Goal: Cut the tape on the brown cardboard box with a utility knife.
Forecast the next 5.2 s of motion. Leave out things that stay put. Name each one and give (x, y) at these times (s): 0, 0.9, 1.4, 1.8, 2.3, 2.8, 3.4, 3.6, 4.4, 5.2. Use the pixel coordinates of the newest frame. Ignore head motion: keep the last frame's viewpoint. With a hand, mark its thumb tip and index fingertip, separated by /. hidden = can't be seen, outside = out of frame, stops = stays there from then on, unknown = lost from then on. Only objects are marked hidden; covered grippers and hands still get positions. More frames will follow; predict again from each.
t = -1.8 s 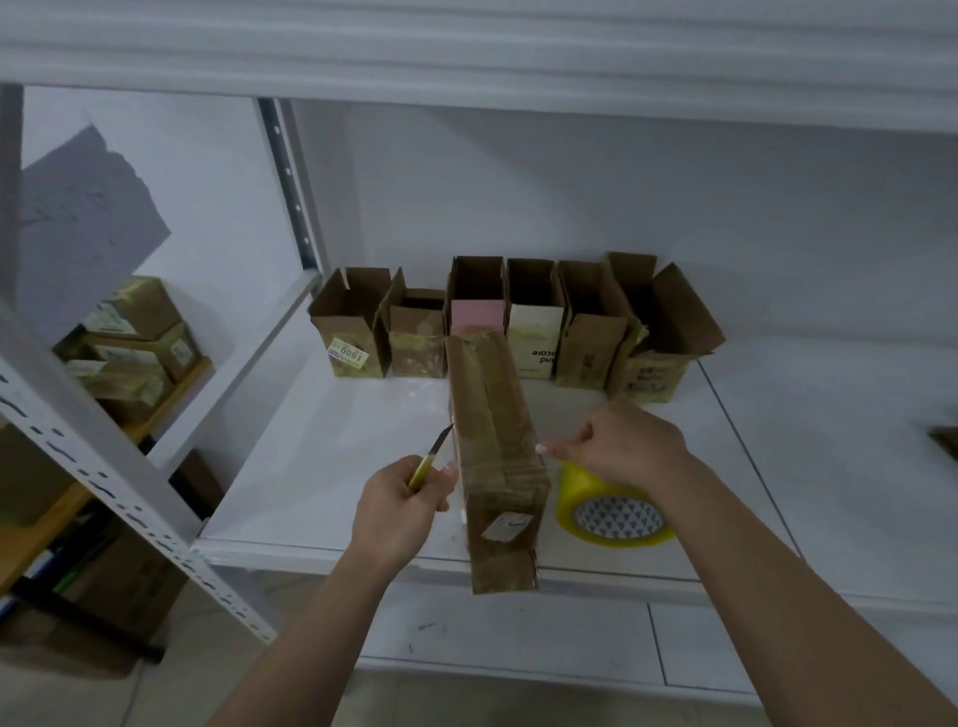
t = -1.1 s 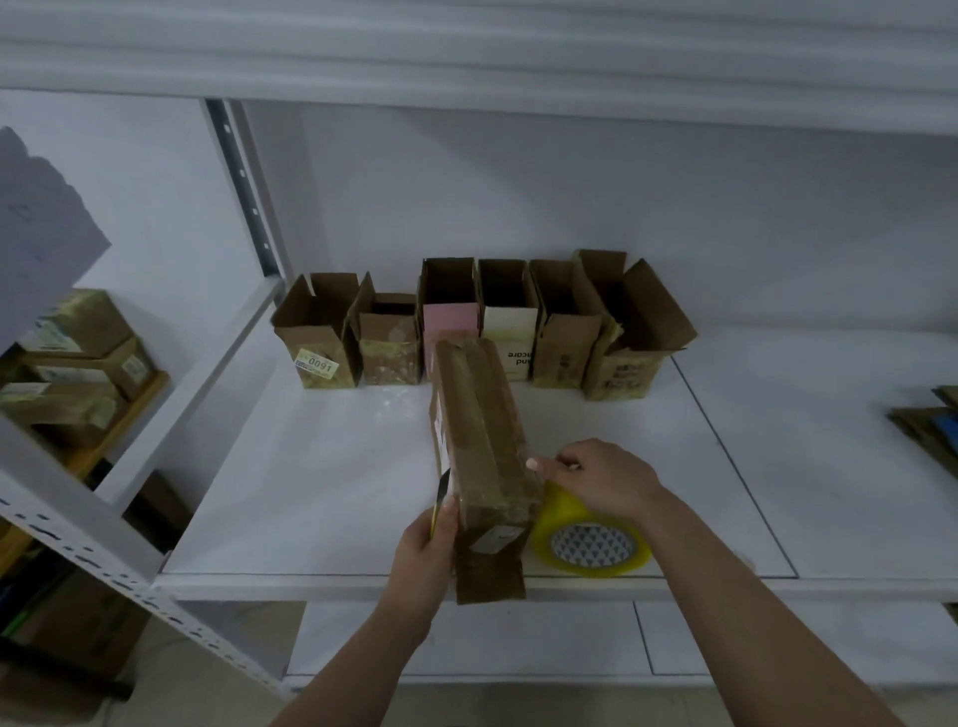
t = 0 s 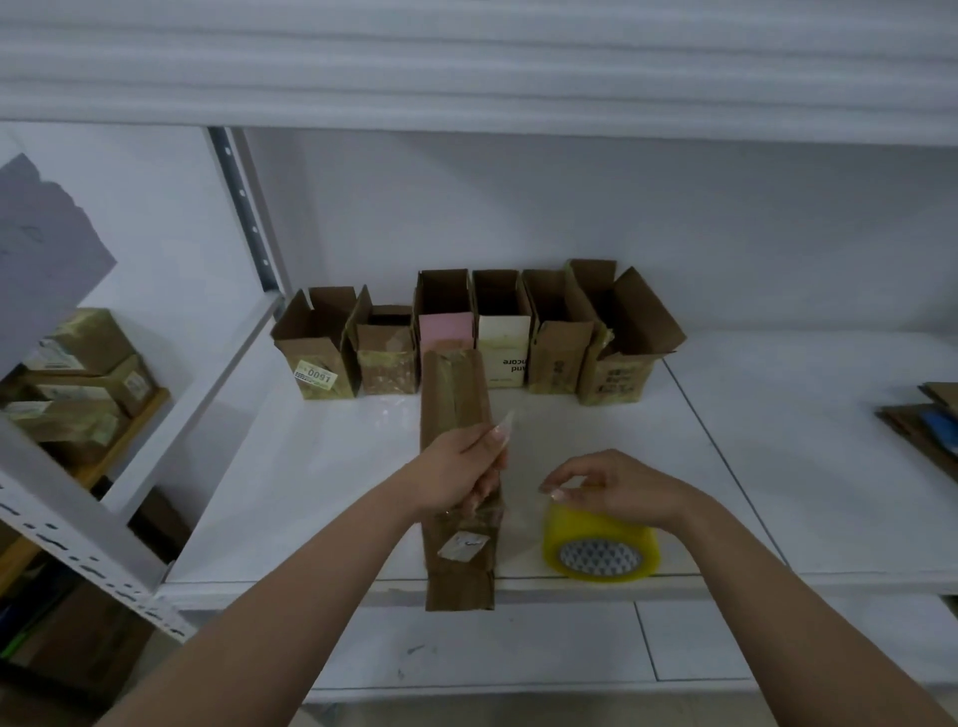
narrow brown cardboard box: (458, 477) (458, 477) (458, 477) (466, 474) (457, 479) (461, 468) (480, 488) (460, 485) stops
yellow utility knife: (500, 432) (514, 484) (513, 445) (491, 412) (491, 414) (492, 417) (507, 511) (480, 492) (534, 388) (357, 462)
yellow tape roll: (600, 544) (622, 562) (623, 546) (614, 521) (629, 517) (655, 500) (611, 491) (590, 483) (594, 498) (585, 553)
left hand: (511, 421)/(504, 466) (518, 473)/(485, 509) (516, 478)/(488, 460) (521, 433)/(490, 438) (490, 439)/(458, 401) (479, 479)/(508, 402) (481, 546)/(543, 488) (457, 547)/(514, 477) (582, 409)/(550, 425) (391, 460)/(383, 501)
right hand: (543, 494)/(538, 491) (564, 488)/(556, 490) (585, 469)/(578, 470) (584, 438)/(579, 440) (610, 439)/(603, 436) (647, 425)/(635, 424) (602, 416)/(594, 412) (576, 407)/(567, 404) (574, 405)/(560, 432) (518, 470)/(545, 479)

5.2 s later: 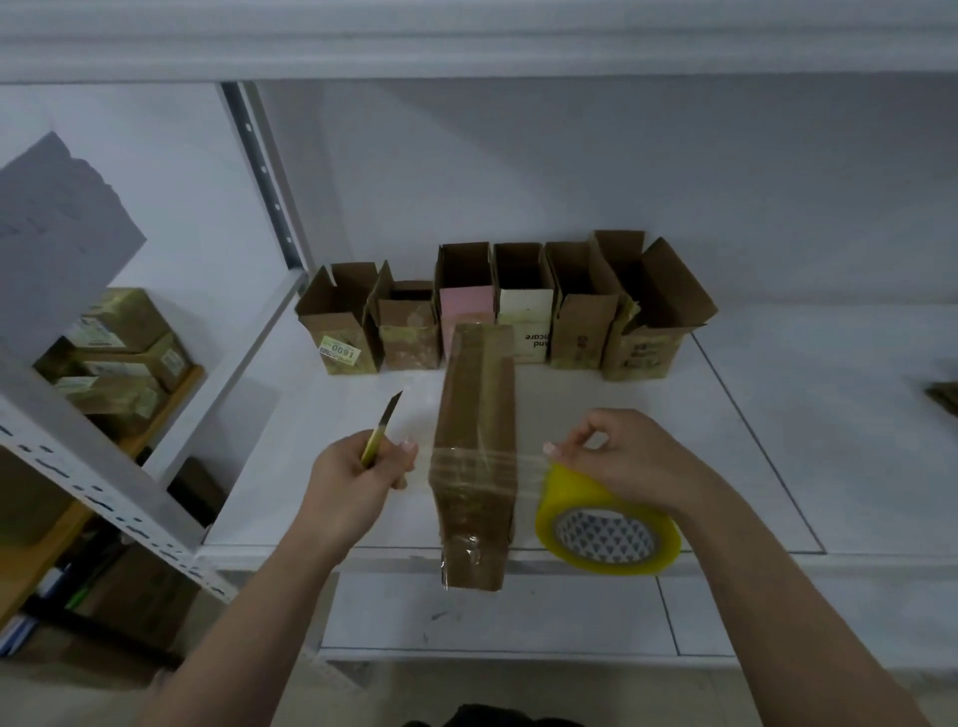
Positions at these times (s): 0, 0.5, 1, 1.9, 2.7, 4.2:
yellow utility knife: (379, 433) (391, 463) (383, 466) (519, 412) (545, 463) (628, 378)
yellow tape roll: (606, 526) (567, 540) (568, 533) (602, 542) (621, 554) (635, 503)
left hand: (411, 432)/(404, 472) (422, 468)/(423, 506) (422, 470)/(422, 504) (520, 421)/(510, 468) (537, 464)/(510, 494) (628, 421)/(610, 430)
right hand: (539, 443)/(566, 453) (519, 467)/(538, 474) (516, 467)/(531, 469) (546, 479)/(537, 476) (570, 469)/(561, 478) (629, 420)/(611, 408)

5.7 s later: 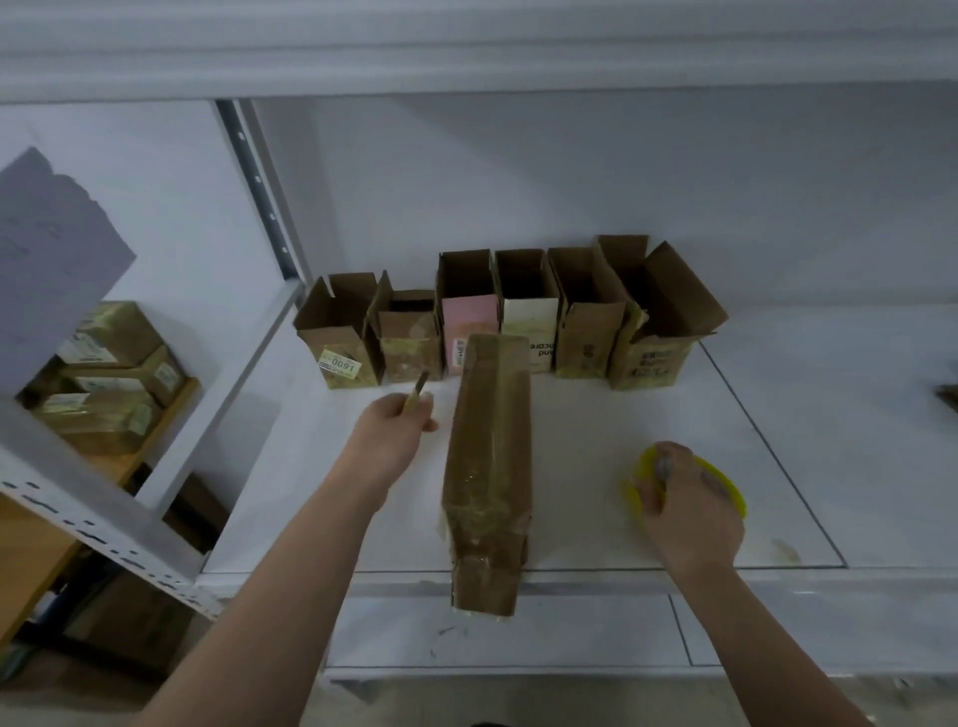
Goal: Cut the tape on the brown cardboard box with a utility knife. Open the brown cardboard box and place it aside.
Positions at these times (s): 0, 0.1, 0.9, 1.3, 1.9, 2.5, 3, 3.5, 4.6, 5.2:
narrow brown cardboard box: (488, 469) (488, 469) (485, 470) (488, 469) (490, 470) (492, 470) (497, 471) (498, 471) (518, 426) (507, 487)
yellow utility knife: (415, 393) (396, 437) (364, 528) stops
yellow tape roll: (689, 484) (676, 493) (673, 505) stops
left hand: (425, 384)/(433, 400) (399, 434)/(407, 450) (467, 518)/(468, 475) (452, 519)/(446, 518) (447, 520)/(443, 509) (466, 513)/(473, 468) (460, 510)/(474, 467) (513, 444)/(474, 404) (475, 394)/(485, 359) (500, 534)/(489, 444)
right hand: (641, 476)/(661, 450) (624, 492)/(652, 469) (482, 515)/(484, 475) (483, 515)/(529, 465) (504, 523)/(514, 488) (508, 516)/(550, 547) (512, 531)/(544, 530) (566, 468)/(570, 493) (496, 440)/(544, 370) (500, 556)/(519, 456)

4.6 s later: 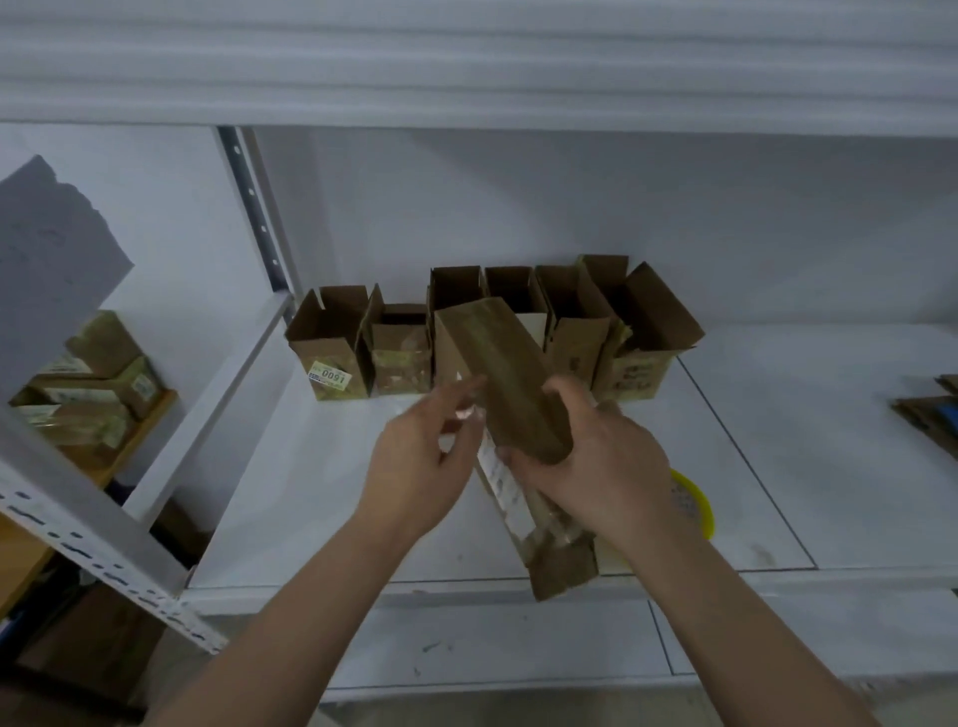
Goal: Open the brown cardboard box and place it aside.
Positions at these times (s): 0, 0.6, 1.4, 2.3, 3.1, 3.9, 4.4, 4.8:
narrow brown cardboard box: (516, 435) (504, 496) (503, 496) (506, 495) (505, 494) (509, 497) (498, 483) (539, 406)
left hand: (477, 404)/(485, 371) (500, 540)/(486, 454) (461, 561)/(460, 558) (479, 556)/(497, 494) (487, 556)/(497, 492) (559, 506)/(505, 427) (521, 489)/(501, 417) (462, 413)/(469, 371)
right hand: (497, 448)/(541, 381) (501, 562)/(515, 465) (492, 551)/(514, 462) (508, 556)/(569, 568) (514, 560)/(575, 568) (578, 507)/(579, 525) (581, 523)/(574, 525) (599, 456)/(578, 464)

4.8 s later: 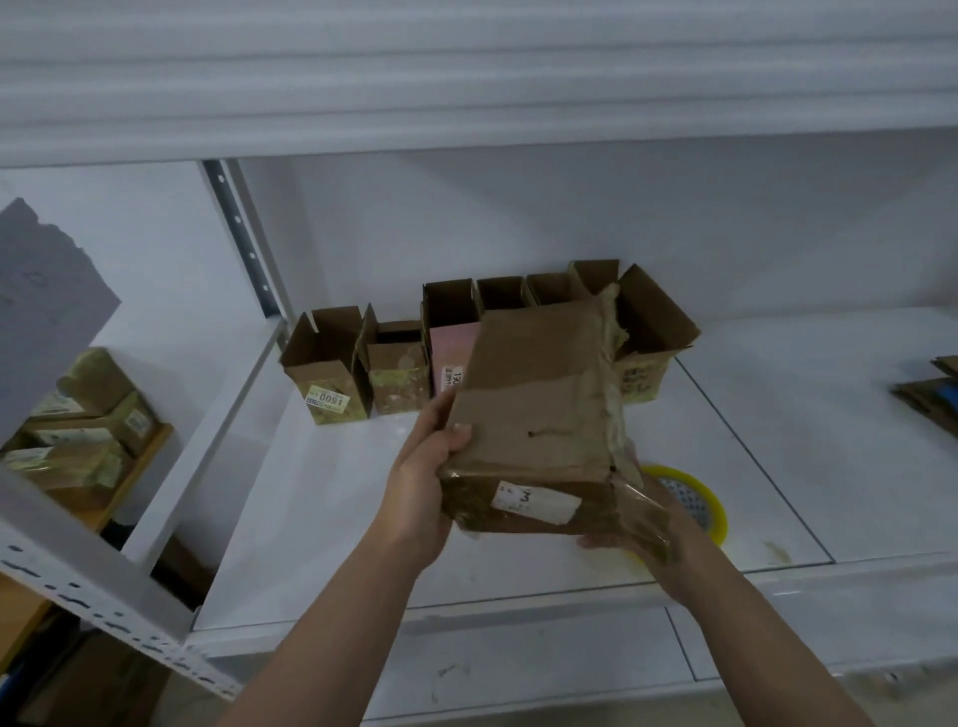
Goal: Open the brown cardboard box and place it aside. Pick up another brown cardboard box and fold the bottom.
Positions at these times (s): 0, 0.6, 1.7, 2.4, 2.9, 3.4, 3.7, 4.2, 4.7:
narrow brown cardboard box: (542, 417) (568, 437) (751, 361) (724, 381) (679, 341) (676, 333) (693, 311) (695, 333) (695, 333)
left hand: (465, 430)/(469, 386) (502, 444)/(495, 420) (733, 390)/(723, 413) (773, 352)/(756, 383) (660, 365)/(651, 352) (683, 372)/(670, 357) (786, 366)/(783, 344) outside outside
right hand: (607, 464)/(586, 474) (564, 487)/(584, 462) (818, 363)/(784, 381) (800, 406)/(778, 385) (744, 355)/(724, 350) (742, 367)/(747, 314) (831, 405)/(839, 354) outside outside

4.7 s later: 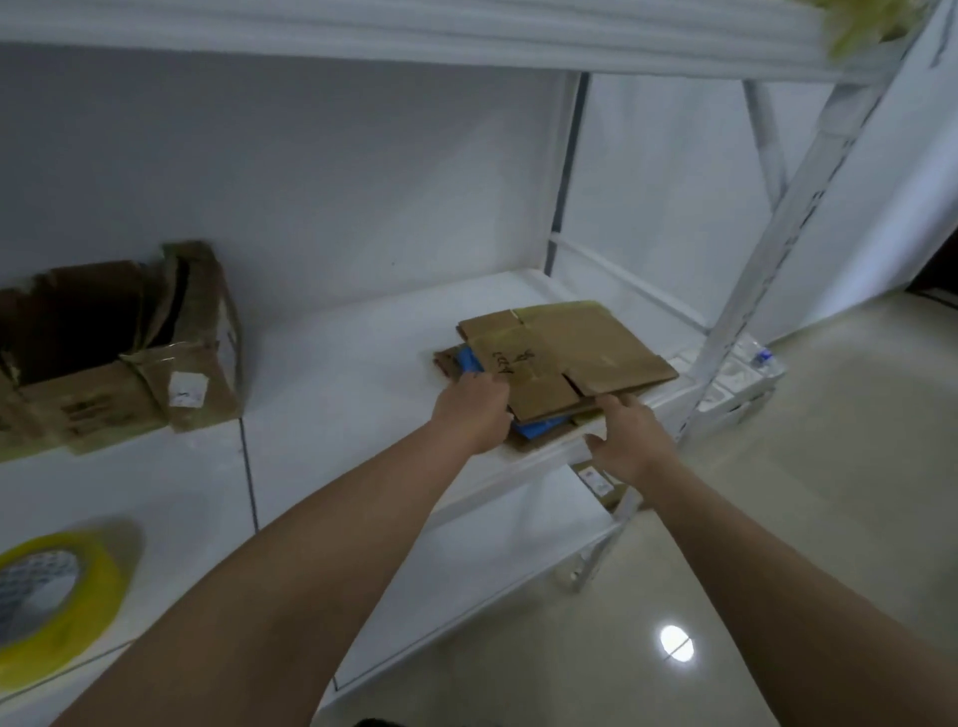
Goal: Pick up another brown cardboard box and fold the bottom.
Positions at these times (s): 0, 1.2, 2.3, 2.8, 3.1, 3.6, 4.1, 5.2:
wide brown cardboard box: (566, 355) (583, 347) (245, 369) outside outside outside outside outside
left hand: (504, 405)/(498, 398) (528, 353)/(519, 353) outside/(43, 350) outside outside outside outside outside
right hand: (585, 433)/(600, 395) (612, 407)/(593, 381) (330, 352)/(339, 351) outside outside outside outside outside

